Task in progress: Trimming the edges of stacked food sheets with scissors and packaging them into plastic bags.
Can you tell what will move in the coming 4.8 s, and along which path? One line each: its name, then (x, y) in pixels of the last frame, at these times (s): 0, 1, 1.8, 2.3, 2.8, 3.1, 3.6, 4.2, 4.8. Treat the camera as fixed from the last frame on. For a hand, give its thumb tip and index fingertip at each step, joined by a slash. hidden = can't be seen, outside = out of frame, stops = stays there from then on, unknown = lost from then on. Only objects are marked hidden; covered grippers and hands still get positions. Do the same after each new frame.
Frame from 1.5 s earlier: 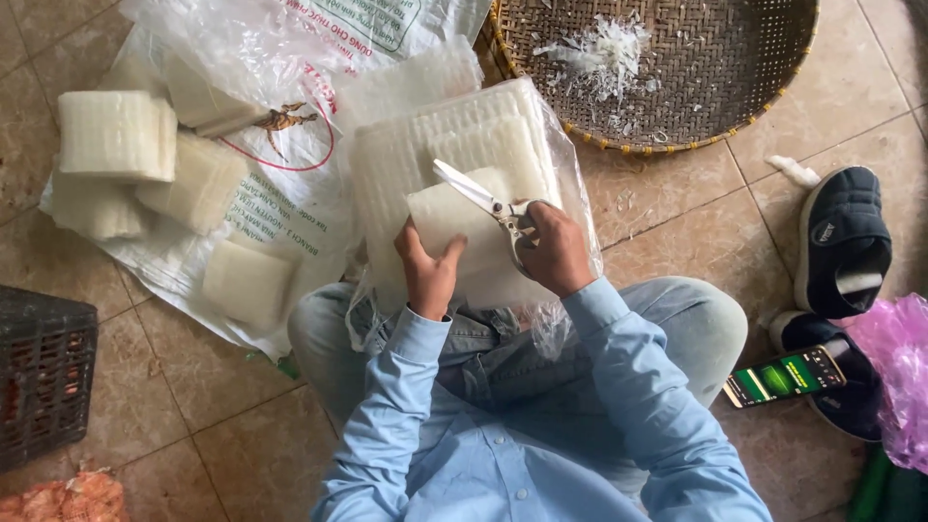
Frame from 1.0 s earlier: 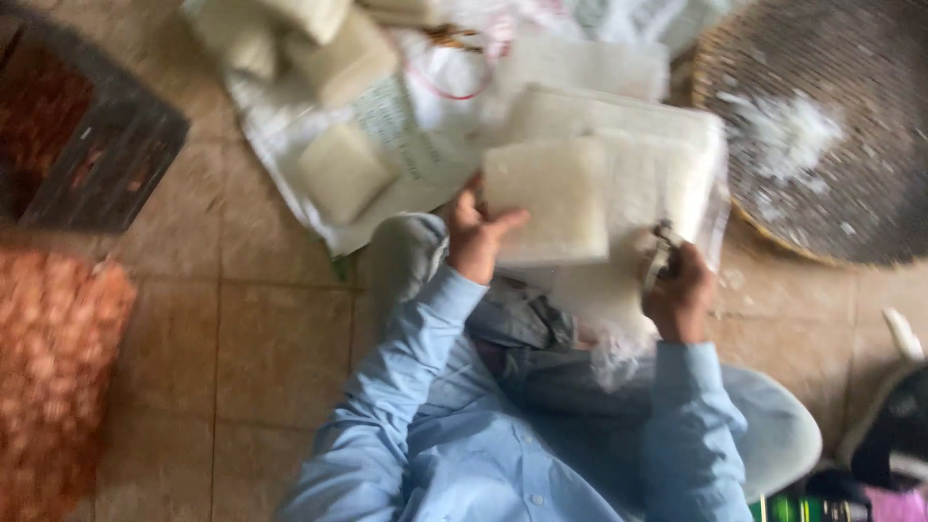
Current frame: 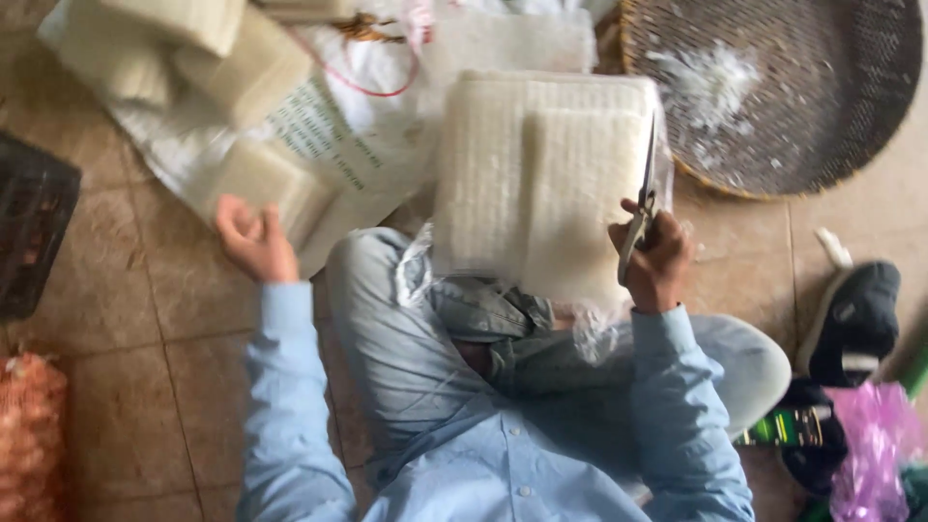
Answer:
metal scissors: (644, 210) (654, 206) (655, 212) (634, 229) (608, 236) (624, 256) (564, 304) (553, 286) (552, 281)
rectangular stack of rice paper: (583, 203) (585, 201) (538, 220) (534, 211) (520, 201) (511, 192) (521, 189) (525, 198) (535, 213)
left hand: (280, 204)/(231, 201) (572, 223)/(538, 184) (500, 227)/(512, 212) (507, 280)/(518, 268) (500, 262)/(482, 257) (480, 233)/(456, 217) (476, 222)/(458, 204) (481, 233)/(463, 214) (487, 242)/(471, 218)
right hand: (611, 231)/(622, 220) (624, 227)/(655, 233) (605, 235)/(625, 235) (585, 244)/(602, 249) (568, 250)/(581, 254) (590, 286)/(593, 289) (557, 324)/(549, 339) (546, 301)/(539, 323) (546, 296)/(539, 320)

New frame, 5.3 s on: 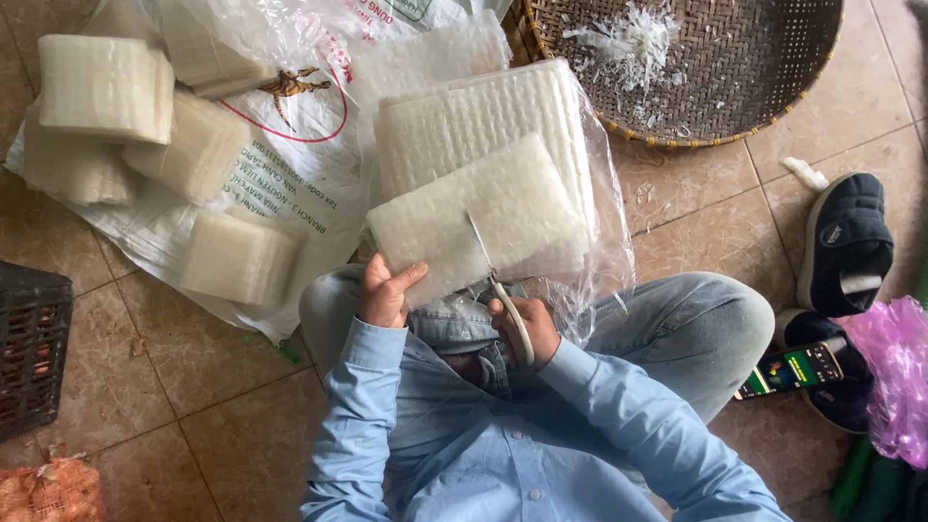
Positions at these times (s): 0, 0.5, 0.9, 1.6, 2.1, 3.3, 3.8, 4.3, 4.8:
metal scissors: (494, 281) (489, 263) (480, 240) (495, 234) (566, 181) (552, 197) (555, 199) (559, 201) (550, 202)
rectangular stack of rice paper: (474, 220) (476, 228) (471, 232) (418, 241) (496, 195) (504, 207) (499, 208) (173, 274) (207, 266)
left hand: (428, 263)/(408, 248) (427, 265)/(406, 250) (423, 268)/(403, 253) (417, 260)/(397, 248) (501, 229)/(463, 210) (469, 205)/(429, 190) (484, 224)/(436, 179) (179, 292)/(124, 295) (191, 287)/(120, 308)
right hand: (489, 299)/(497, 330) (484, 274)/(489, 315) (479, 242)/(489, 305) (494, 240)/(503, 276) (547, 209)/(574, 210) (543, 227)/(565, 227) (539, 224)/(565, 227) stops

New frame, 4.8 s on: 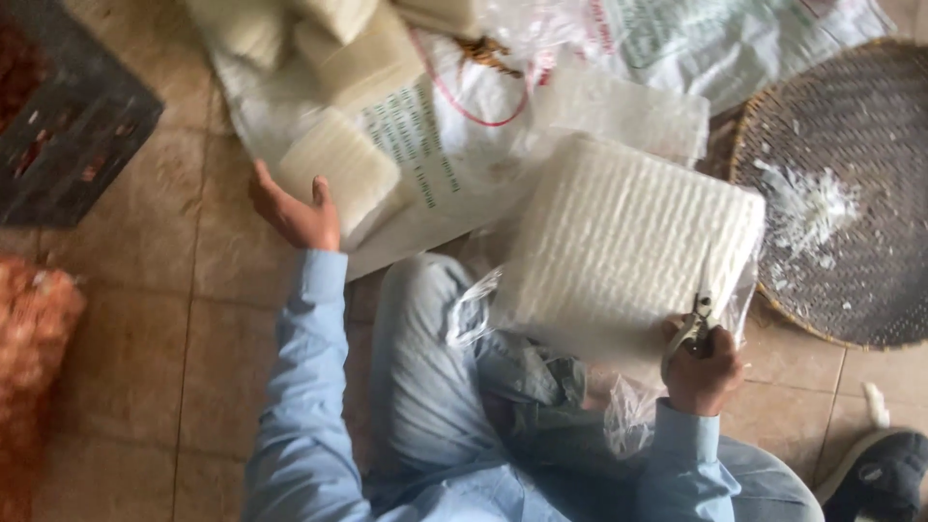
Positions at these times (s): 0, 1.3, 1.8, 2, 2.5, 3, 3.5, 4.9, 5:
metal scissors: (700, 312) (750, 337) (768, 351) (760, 322) (781, 367) (788, 358) (592, 388) (596, 334) (601, 325)
thin translucent rice paper sheet: (621, 113) (647, 80) (595, 262) (588, 277) (599, 270) (600, 244) (587, 232) (573, 272) (573, 272)
left hand: (330, 179)/(267, 162) (667, 88)/(652, 67) (548, 275)/(543, 258) (544, 278)/(541, 267) (550, 274)/(540, 269) (544, 259)/(537, 253) (535, 248)/(521, 250) (524, 278)/(516, 268) (525, 279)/(517, 268)
right hand: (680, 321)/(696, 335) (705, 334)/(721, 328) (716, 334)/(760, 335) (689, 319)/(734, 325) (715, 345)/(766, 354) (739, 329)/(776, 347) (590, 401)/(562, 423) (594, 338)/(564, 373) (604, 326)/(569, 370)

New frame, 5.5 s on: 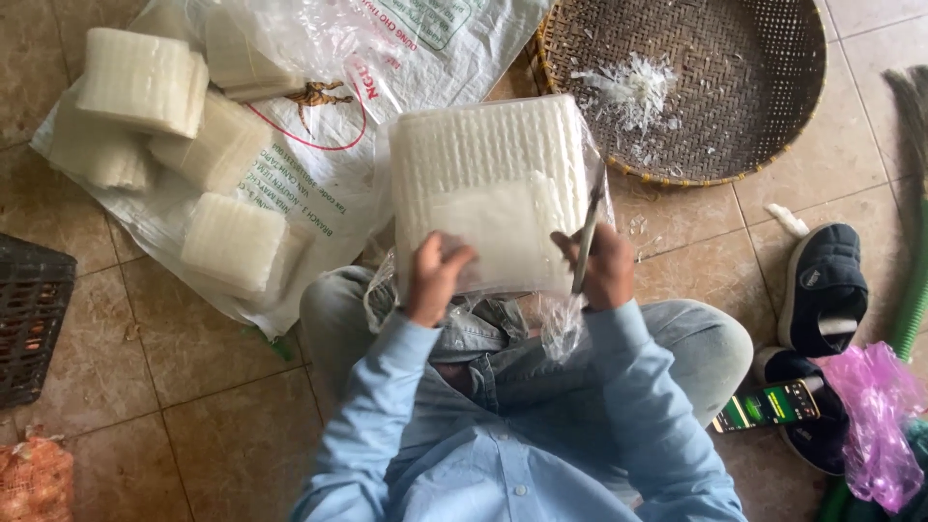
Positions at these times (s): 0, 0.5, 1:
metal scissors: (592, 220) (546, 199) (549, 200)
thin translucent rice paper sheet: (490, 232) (503, 214) (504, 215)
left hand: (471, 246)/(457, 243) (502, 228)/(462, 203) (495, 227)/(471, 209)
right hand: (547, 243)/(560, 243) (553, 233)/(567, 226) (556, 234)/(569, 228)

